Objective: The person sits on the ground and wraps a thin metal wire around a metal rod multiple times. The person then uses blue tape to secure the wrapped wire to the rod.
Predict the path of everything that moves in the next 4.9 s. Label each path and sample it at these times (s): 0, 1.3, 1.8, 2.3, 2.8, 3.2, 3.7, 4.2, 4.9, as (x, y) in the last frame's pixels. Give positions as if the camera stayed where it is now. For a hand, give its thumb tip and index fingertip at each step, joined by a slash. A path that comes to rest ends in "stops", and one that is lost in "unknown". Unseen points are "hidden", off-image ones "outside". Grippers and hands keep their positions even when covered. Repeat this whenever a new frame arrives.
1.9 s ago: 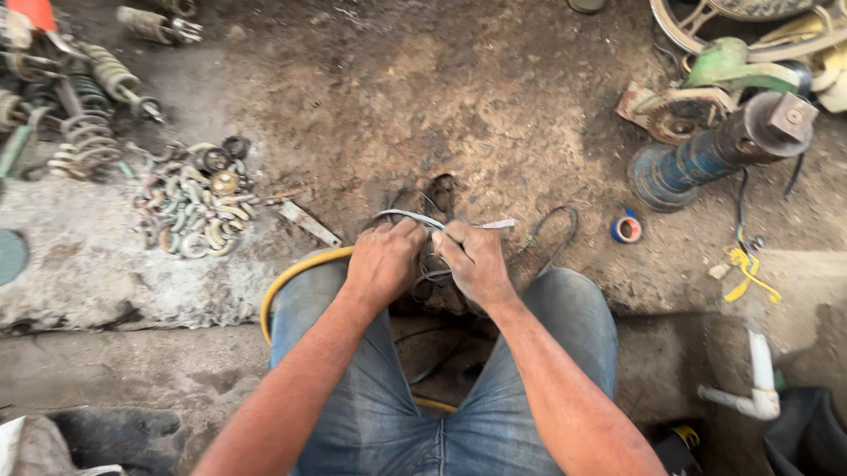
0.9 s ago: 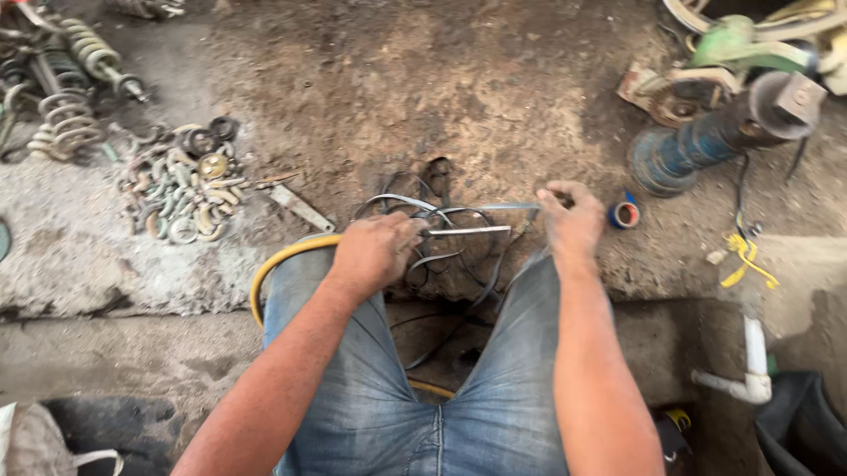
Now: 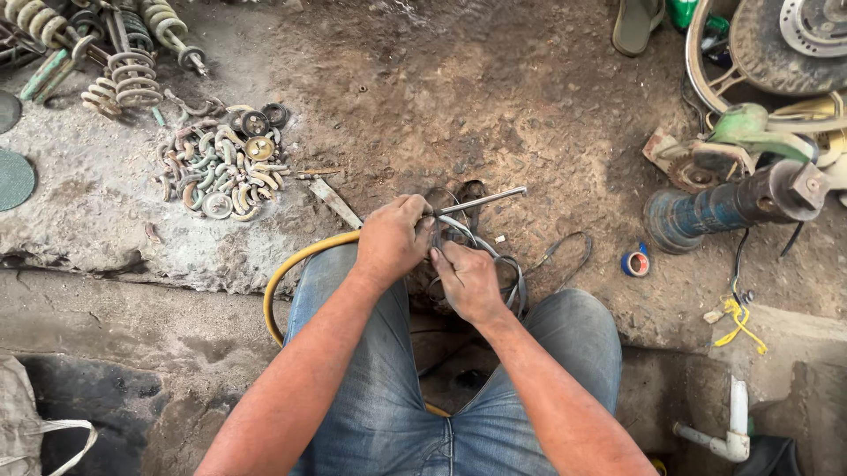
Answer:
metal rod with attached yellow hose: (461, 206) (486, 252) (477, 229) (461, 222) (460, 255) (469, 252) (482, 238) (451, 203) (452, 260)
long thin gray-black rubber strip: (442, 246) (515, 290) (445, 250) (438, 266) (448, 232) (514, 243) (518, 251) (418, 251) (442, 236)
left hand: (431, 222)/(423, 214) (451, 256)/(450, 244) (440, 246)/(436, 231) (422, 241)/(415, 230) (438, 261)/(447, 247) (440, 257)/(441, 245) (441, 253)/(443, 232) (412, 227)/(408, 212) (432, 272)/(435, 259)
right hand: (435, 253)/(447, 267) (519, 219)/(520, 206) (436, 258)/(427, 263) (438, 286)/(446, 297) (443, 222)/(450, 230) (529, 251)/(530, 232) (440, 251)/(439, 227) (418, 262)/(435, 279) (424, 222)/(437, 225)

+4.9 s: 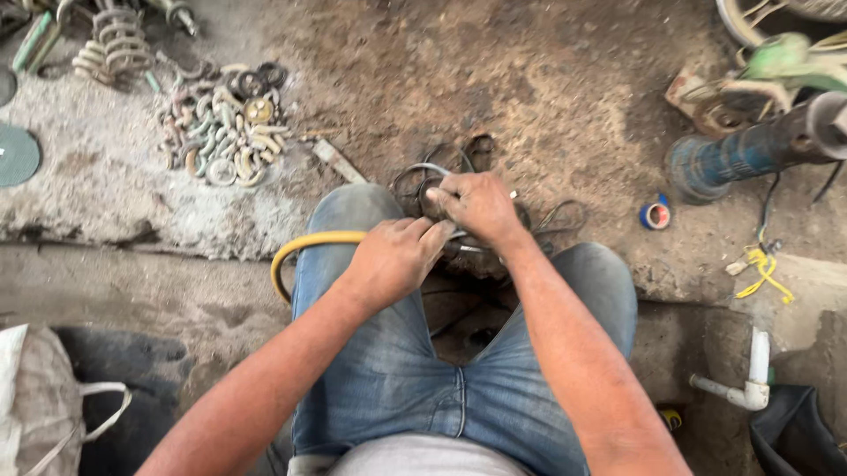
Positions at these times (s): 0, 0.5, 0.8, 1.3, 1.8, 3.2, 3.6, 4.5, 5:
metal rod with attached yellow hose: (457, 235) (466, 224) (476, 205) (466, 188) (440, 239) (458, 194) (440, 240) (465, 238) (474, 206)
long thin gray-black rubber strip: (447, 212) (551, 193) (479, 217) (437, 236) (427, 211) (417, 227) (436, 236) (557, 225) (432, 227)
left hand: (436, 249)/(439, 235) (424, 235)/(426, 222) (431, 225)/(433, 205) (422, 214)/(424, 198) (416, 244)/(417, 237) (410, 225)/(412, 203) (421, 247)/(423, 237) (413, 258)/(416, 242) (415, 232)/(421, 212)
right hand: (428, 198)/(442, 200) (591, 186)/(593, 175) (465, 221)/(465, 188) (437, 258)/(445, 270) (420, 188)/(432, 187) (407, 241)/(408, 260) (433, 226)/(458, 240) (561, 178)/(578, 153) (423, 235)/(413, 237)

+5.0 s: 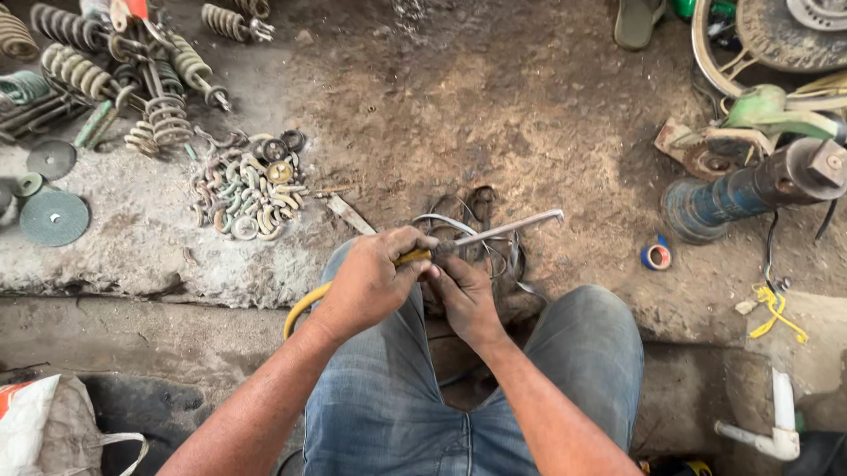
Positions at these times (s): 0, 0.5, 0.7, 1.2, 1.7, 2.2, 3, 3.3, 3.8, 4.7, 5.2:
metal rod with attached yellow hose: (474, 239) (455, 273) (461, 289) (474, 293) (488, 264) (458, 238) (456, 285) (467, 280) (471, 244) (457, 283) (461, 303)
long thin gray-black rubber strip: (438, 260) (448, 258) (447, 267) (532, 248) (459, 275) (433, 289) (492, 268) (536, 243) (439, 264) (442, 258) (511, 267)
left hand: (422, 264)/(427, 246) (428, 288)/(425, 281) (435, 297)/(435, 281) (426, 305)/(427, 290) (440, 286)/(434, 265) (420, 259)/(411, 248) (415, 296)/(420, 287) (423, 298)/(421, 281) (427, 267)/(426, 246) (436, 293)/(441, 272) (422, 312)/(427, 297)
right hand: (430, 269)/(421, 271) (436, 249)/(450, 252) (433, 262)/(440, 266) (564, 249)/(560, 232) (449, 288)/(444, 251) (429, 306)/(444, 316) (502, 288)/(497, 270) (550, 246)/(554, 209) (426, 274)/(421, 279) (431, 243)/(449, 252) (538, 261)/(529, 248)

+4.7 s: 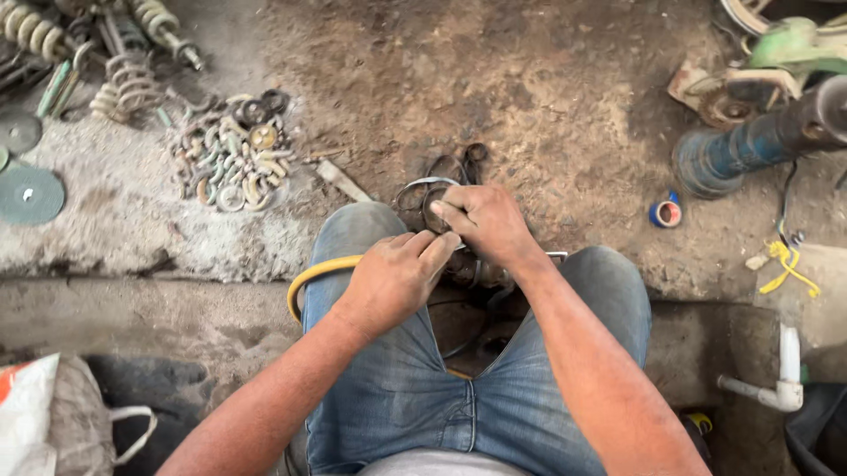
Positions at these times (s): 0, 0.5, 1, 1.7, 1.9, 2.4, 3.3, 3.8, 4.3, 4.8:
metal rod with attached yellow hose: (463, 255) (467, 278) (476, 219) (437, 187) (424, 191) (473, 206) (503, 278) (498, 247) (521, 248) (517, 241)
long thin gray-black rubber strip: (447, 225) (523, 233) (444, 236) (566, 295) (476, 275) (499, 235) (472, 270) (471, 270) (479, 272) (473, 261)
left hand: (440, 266)/(446, 244) (425, 289)/(430, 272) (426, 246)/(424, 223) (385, 214)/(373, 211) (381, 226)/(371, 219) (425, 241)/(423, 221) (465, 286)/(444, 279) (469, 266)/(448, 253) (488, 264)/(482, 246) (468, 256)/(484, 242)
right hand: (435, 209)/(455, 217) (554, 227)/(544, 212) (432, 250)/(427, 216) (528, 102)/(523, 163) (498, 205)/(489, 225) (500, 234)/(481, 230) (468, 276)/(465, 271) (475, 257)/(469, 249) (480, 243)/(474, 240) (489, 243)/(478, 238)

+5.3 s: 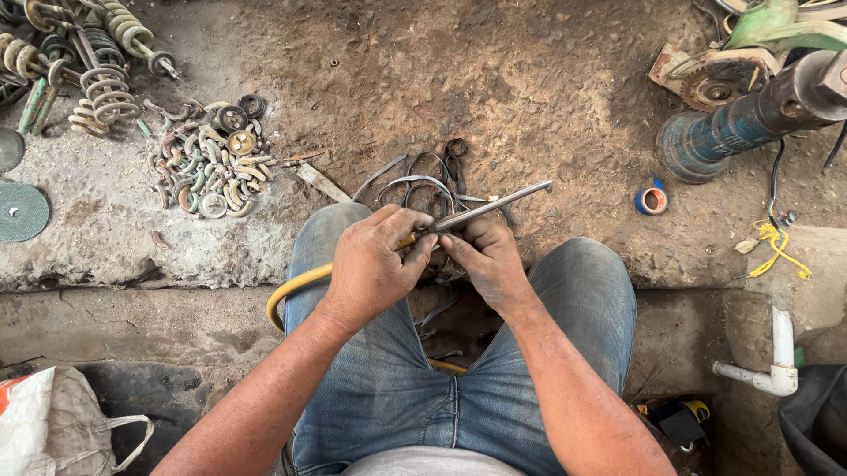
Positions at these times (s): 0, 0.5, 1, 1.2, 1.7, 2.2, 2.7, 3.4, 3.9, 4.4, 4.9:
metal rod with attached yellow hose: (463, 217) (461, 219) (461, 219) (462, 217) (459, 222) (448, 220) (435, 250) (422, 263) (379, 238) (463, 211) (421, 216)
long thin gray-black rubber strip: (439, 251) (438, 247) (436, 249) (437, 248) (433, 247) (428, 248) (441, 243) (464, 254) (587, 126) (427, 231) (406, 262)
left hand: (432, 241)/(426, 224) (433, 242)/(426, 222) (428, 243)/(427, 219) (427, 244)/(433, 218) (424, 240)/(428, 221) (418, 240)/(408, 234) (422, 266)/(412, 259) (376, 279)/(383, 272) (339, 263)/(340, 253) (404, 240)/(404, 224) (389, 238)/(389, 220)
right hand: (442, 238)/(438, 238) (440, 240)/(432, 240) (437, 245)/(430, 240) (434, 246)/(429, 242) (434, 249)/(429, 250) (431, 250)/(434, 262) (435, 243)/(447, 251) (467, 267)/(466, 247) (655, 126)/(688, 70) (407, 239)/(405, 204) (403, 280)/(410, 297)

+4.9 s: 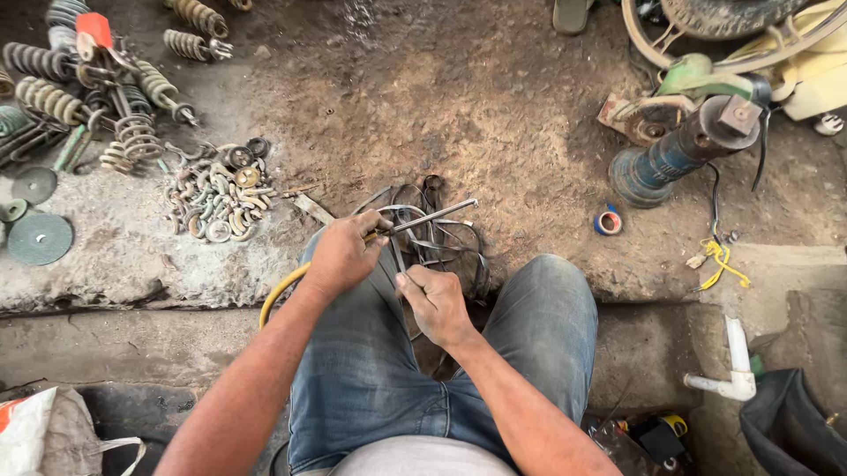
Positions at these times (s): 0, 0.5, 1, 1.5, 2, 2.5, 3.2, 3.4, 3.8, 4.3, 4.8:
metal rod with attached yellow hose: (413, 222) (396, 230) (407, 227) (424, 230) (421, 205) (410, 217) (413, 240) (422, 236) (431, 225) (414, 207) (412, 229)
long thin gray-black rubber strip: (400, 260) (389, 234) (393, 223) (506, 211) (400, 249) (389, 248) (418, 234) (464, 212) (415, 251) (390, 244) (399, 218)
left hand: (386, 241)/(386, 226) (382, 240)/(386, 232) (388, 241)/(393, 228) (395, 242)/(396, 228) (390, 225)/(384, 214) (382, 234)/(374, 225) (391, 249)/(387, 240) (396, 248)/(392, 238) (405, 242)/(398, 228) (385, 230)/(377, 218) (393, 249)/(397, 231)
right hand: (397, 276)/(403, 293) (394, 217)/(413, 228) (382, 214)/(398, 219) (528, 211)/(529, 205) (391, 249)/(394, 256) (388, 259)/(409, 268) (413, 230)/(417, 224) (481, 203)/(482, 195) (407, 252)/(400, 236) (388, 258)/(399, 271) (390, 212)/(398, 217)

